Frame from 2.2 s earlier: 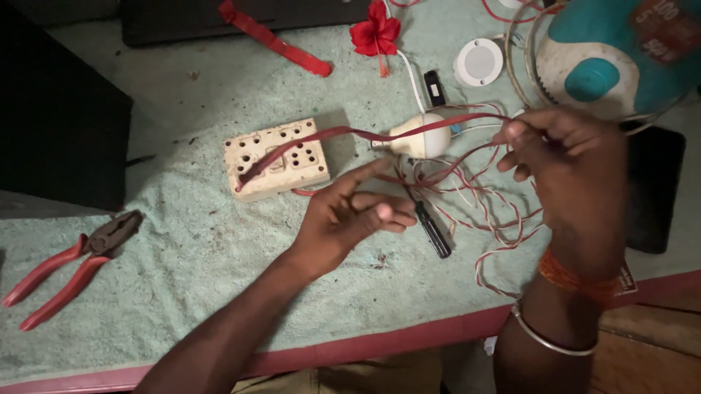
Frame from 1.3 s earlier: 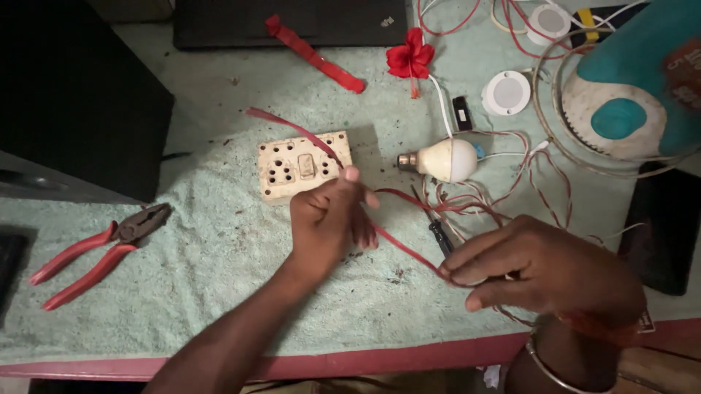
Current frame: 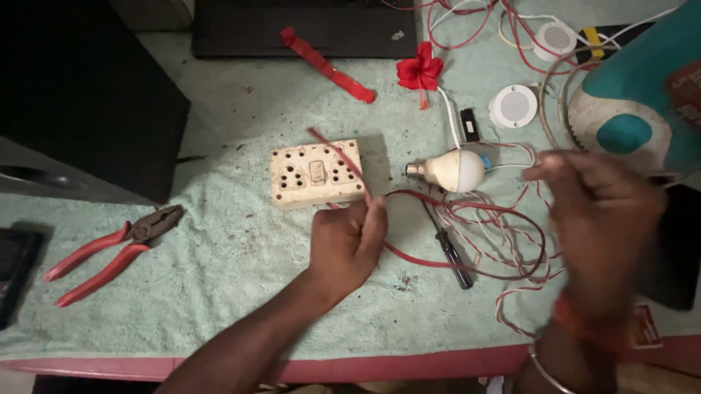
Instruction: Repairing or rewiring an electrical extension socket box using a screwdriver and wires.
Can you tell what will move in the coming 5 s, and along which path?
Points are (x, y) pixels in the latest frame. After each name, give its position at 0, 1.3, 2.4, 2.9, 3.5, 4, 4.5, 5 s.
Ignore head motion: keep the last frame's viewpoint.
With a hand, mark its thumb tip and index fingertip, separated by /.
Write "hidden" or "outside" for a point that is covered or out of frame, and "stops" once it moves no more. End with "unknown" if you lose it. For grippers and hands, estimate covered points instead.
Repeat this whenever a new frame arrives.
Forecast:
red electrical cable: (482, 273) (448, 299) (424, 293) (396, 290) (396, 283) (388, 287) (408, 289) (397, 285)
black-handled screwdriver: (447, 247) (447, 247) (453, 242) (424, 245) (420, 243) (414, 223) (408, 203) (385, 209)
red-and-white twisted wire: (506, 235) (553, 227) stops
left hand: (383, 205)/(374, 238) (432, 237)/(429, 230) (367, 206)/(377, 189) (358, 201)/(358, 184) (344, 205)/(344, 201) (371, 264)/(371, 258) (358, 204)/(361, 185) (361, 206)/(366, 185)
right hand: (548, 162)/(539, 165) (444, 217)/(435, 207) (456, 264)/(449, 228) (423, 247)/(422, 221) (416, 248)/(406, 221) (402, 241)/(390, 218) (416, 220)/(418, 203) (396, 236)/(393, 208)

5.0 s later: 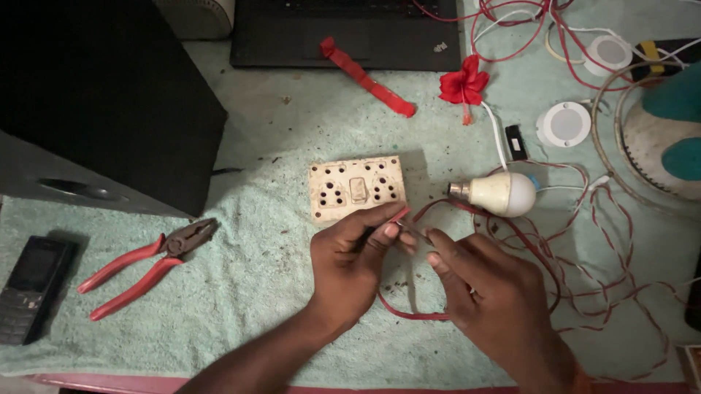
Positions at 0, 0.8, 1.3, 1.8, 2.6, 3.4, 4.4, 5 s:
red electrical cable: (433, 316) (425, 309) (455, 313) (450, 318) (444, 323) (441, 325) (424, 346) (449, 327)
black-handled screwdriver: (423, 235) (424, 249) (451, 250) (477, 251) (476, 264) hidden hidden hidden
left hand: (397, 229)/(403, 208) (373, 255)/(395, 220) (403, 253)/(410, 222) (401, 242)/(406, 231) (423, 258)/(419, 247) (425, 257)/(420, 250) (426, 277)/(431, 281) (406, 237)/(420, 250)
right hand: (433, 264)/(432, 235) (439, 264)/(433, 243) (474, 232)/(469, 210) (438, 248)/(433, 246) (436, 253)/(435, 248) (441, 266)/(439, 258) (444, 293)/(448, 281) (473, 245)/(454, 237)

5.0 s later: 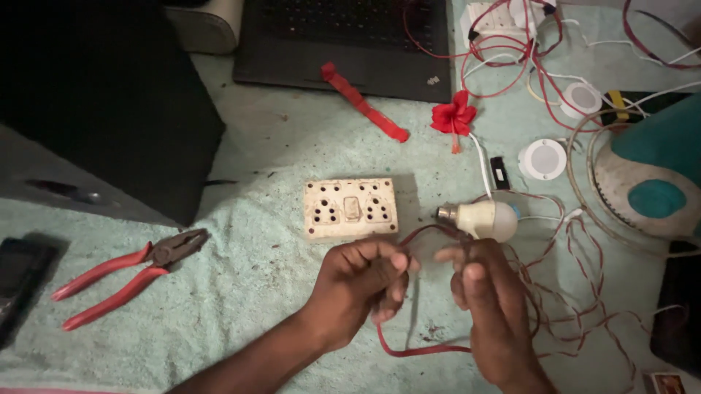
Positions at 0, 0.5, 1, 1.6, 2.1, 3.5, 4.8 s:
red electrical cable: (438, 349) (431, 345) (431, 335) (415, 330) (448, 350) (450, 360) (443, 367)
black-handled screwdriver: hidden (432, 268) (438, 269) (422, 270) hidden (474, 271) (463, 285)
left hand: (400, 260)/(412, 272) (400, 263)/(406, 266) (406, 268)/(405, 260) (399, 286)/(404, 272) (407, 280)/(410, 276) (397, 297)/(404, 287) (401, 304)/(392, 304)
right hand: (463, 271)/(445, 262) (441, 276)/(437, 269) (448, 274)/(442, 265) (429, 280)/(435, 280) (454, 279)/(455, 244) (449, 283)/(452, 270) (427, 283)/(423, 276)

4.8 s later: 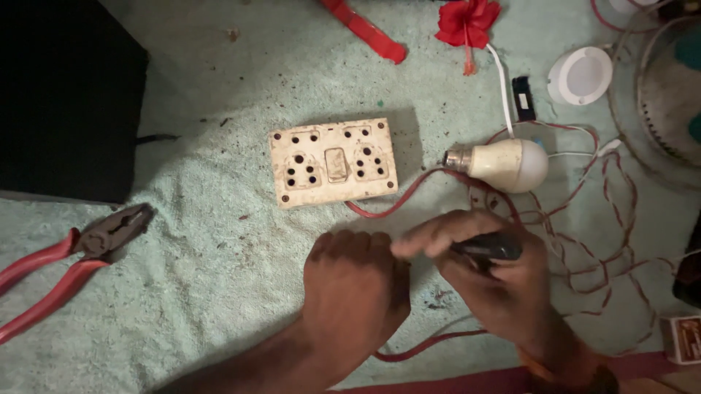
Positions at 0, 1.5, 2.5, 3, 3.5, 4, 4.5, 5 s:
red electrical cable: (449, 336) (414, 340) (415, 323) (412, 319) (413, 311) (412, 333) (419, 325) (465, 327)
black-handled screwdriver: (476, 247) (466, 228) hidden hidden hidden hidden hidden (495, 139)
left hand: (396, 265)/(385, 267) (394, 292)/(390, 288) (590, 220)/(507, 240) (572, 238)/(482, 249) (554, 232)/(467, 250) (480, 140)/(413, 198) (470, 150)/(438, 202) (416, 212)/(412, 205)
right hand: (430, 245)/(426, 238) (434, 225)/(439, 227) (419, 222)/(415, 205) (422, 240)/(427, 202) (417, 215)/(422, 182) (403, 194)/(410, 209) (411, 212)/(418, 190) (469, 159)/(467, 153)

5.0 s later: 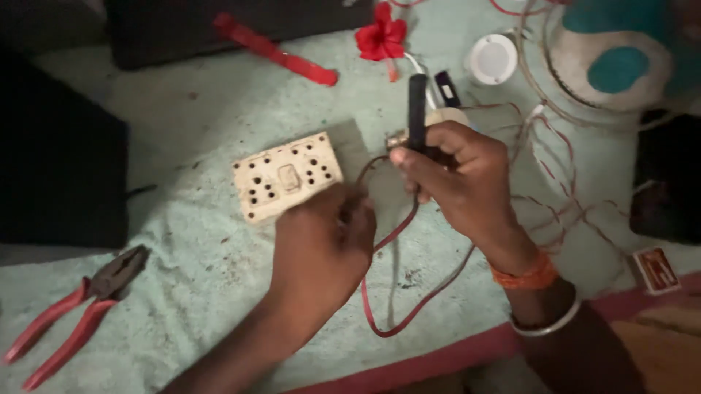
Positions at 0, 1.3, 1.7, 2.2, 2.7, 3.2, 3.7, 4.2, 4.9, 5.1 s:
red electrical cable: (429, 298) (419, 301) (414, 302) (417, 302) (426, 295) (419, 283) (417, 288) (422, 289) (420, 276) (420, 272)
black-handled screwdriver: (416, 131) (454, 175) (451, 177) (431, 194) (517, 129) (474, 168) (447, 188) (444, 164) (454, 164) (474, 160)
left hand: (365, 206)/(364, 202) (379, 212)/(380, 222) (376, 214)/(376, 225) (370, 219)/(364, 216) (381, 237)/(377, 239) (361, 205)/(353, 213) (364, 209)/(354, 215) (386, 235)/(383, 217) (363, 216)/(360, 214) (367, 218)/(365, 214)
right hand: (398, 152)/(399, 148) (420, 176)/(446, 163) (423, 176)/(442, 166) (400, 190)/(421, 173) (477, 117)/(510, 110) (452, 174)/(481, 153) (415, 187)/(455, 167) (406, 157)/(434, 146) (452, 155)/(428, 158) (494, 158)/(458, 159)

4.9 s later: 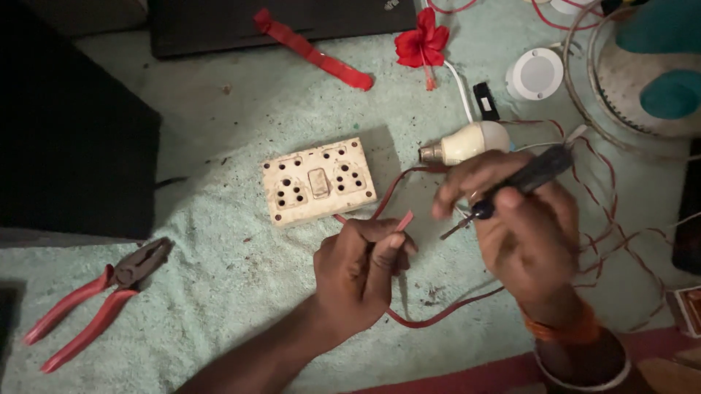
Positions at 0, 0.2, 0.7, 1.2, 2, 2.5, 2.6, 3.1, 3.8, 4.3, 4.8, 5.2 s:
red electrical cable: (452, 308) (455, 305) (455, 307) (454, 304) (451, 309) (446, 312) (445, 313) (440, 314) (440, 316) (439, 320) (436, 321) (428, 319)
black-handled screwdriver: (506, 195) (528, 192) (544, 189) (538, 188) (512, 183) (503, 183) (498, 181) (497, 185) (491, 193) (484, 193) (476, 194) (481, 190)
left hand: (396, 236)/(393, 233) (401, 240)/(400, 235) (407, 244)/(401, 242) (407, 245)/(403, 244) (406, 239)/(410, 233) (401, 238)/(403, 235) (401, 241)/(403, 237) (396, 237)/(401, 231) (391, 232)/(393, 229) (392, 236)/(396, 235) (391, 235)/(393, 232) (386, 230)/(389, 230)
right hand: (505, 186)/(475, 185) (553, 194)/(509, 190) (563, 191)/(537, 171) (576, 196)/(537, 179) (457, 203)/(487, 177) (454, 202)/(456, 194) (450, 201)/(452, 196) (445, 202)/(452, 196) (439, 207)/(444, 204) (432, 206)/(434, 208) (431, 206)/(434, 206) (442, 197)/(443, 192)

